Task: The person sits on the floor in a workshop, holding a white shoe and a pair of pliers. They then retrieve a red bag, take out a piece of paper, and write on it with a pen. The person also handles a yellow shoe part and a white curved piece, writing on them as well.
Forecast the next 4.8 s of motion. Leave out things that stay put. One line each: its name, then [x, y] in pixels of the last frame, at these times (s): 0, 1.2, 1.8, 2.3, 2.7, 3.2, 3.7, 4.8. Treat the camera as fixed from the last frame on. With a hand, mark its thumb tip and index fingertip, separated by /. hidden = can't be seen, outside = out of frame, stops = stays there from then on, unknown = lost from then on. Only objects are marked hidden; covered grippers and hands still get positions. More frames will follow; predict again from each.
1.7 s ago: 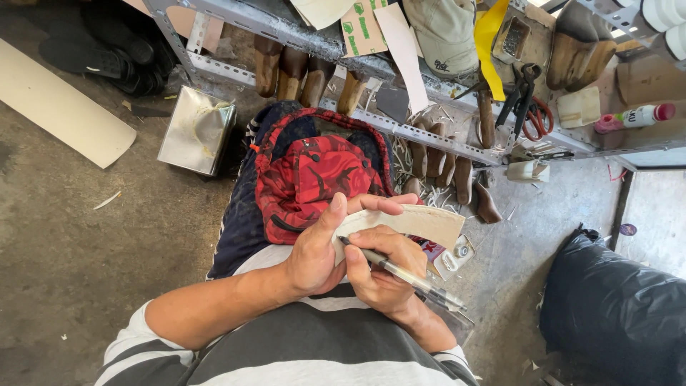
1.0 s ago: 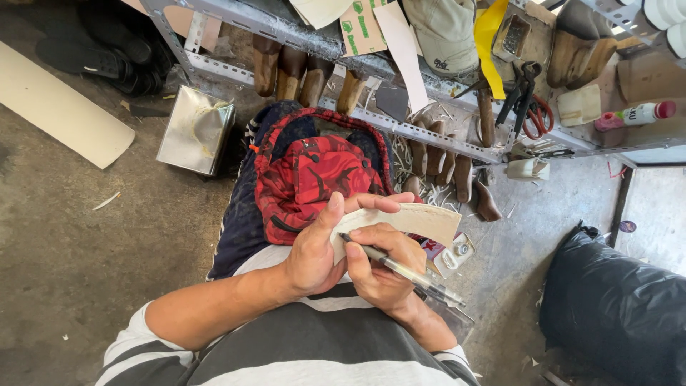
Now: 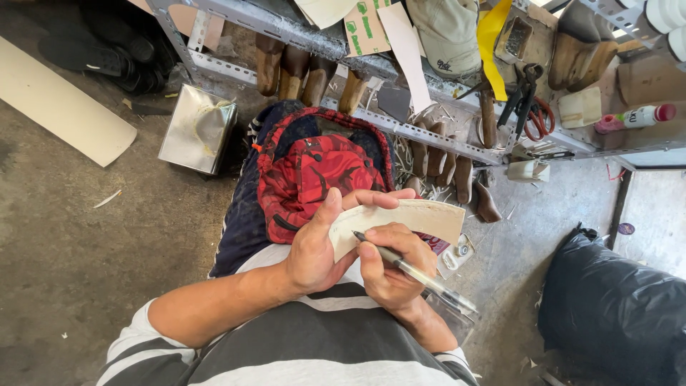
clear pen with black grip: [413, 271] [406, 265] [406, 261] [402, 260] [407, 258] [403, 258] stops
right hand: [364, 242]/[368, 237] [352, 236]/[358, 234] [353, 231]/[357, 228] [350, 230]/[354, 227] [354, 230]/[358, 226] [350, 229]/[354, 225] stops

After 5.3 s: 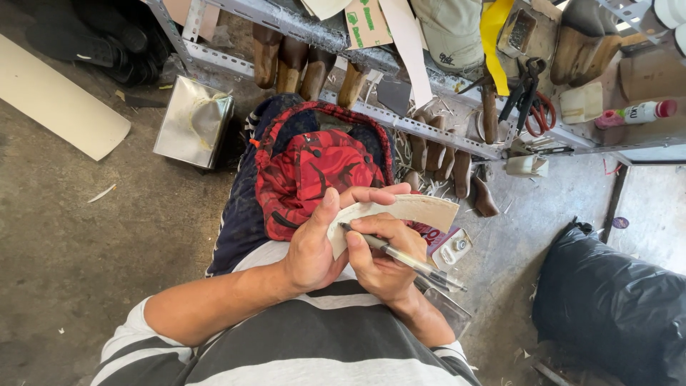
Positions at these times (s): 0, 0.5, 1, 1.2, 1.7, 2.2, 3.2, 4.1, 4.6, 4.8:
clear pen with black grip: [403, 257] [423, 252] [415, 257] [420, 251] [411, 260] [408, 267] [403, 258] [415, 261] [412, 257] [408, 254]
right hand: [349, 230]/[356, 226] [376, 229]/[380, 222] [372, 229]/[380, 223] [375, 224]/[383, 217] [363, 233]/[369, 229] [357, 244]/[362, 237] [352, 233]/[359, 228] [371, 234]/[377, 226] [366, 234]/[370, 228] [362, 231]/[367, 225]

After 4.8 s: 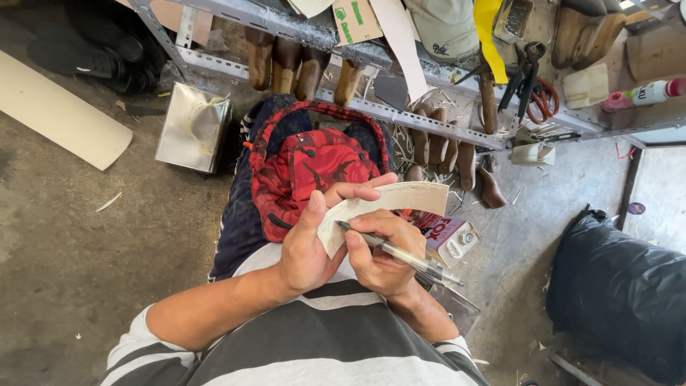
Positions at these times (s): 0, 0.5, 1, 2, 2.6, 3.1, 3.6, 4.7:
left hand: [314, 191]/[376, 199] [312, 187]/[373, 195] [313, 187]/[372, 194] [322, 187]/[382, 189] [316, 186]/[381, 190] [313, 181]/[375, 174] [324, 197]/[377, 169] [325, 196]/[383, 175]
right hand: [352, 231]/[357, 225] [356, 227]/[362, 221] [361, 229]/[366, 222] [349, 225]/[355, 220] [342, 236]/[348, 235] [361, 224]/[366, 216] [356, 228]/[363, 223] [352, 229]/[359, 224]

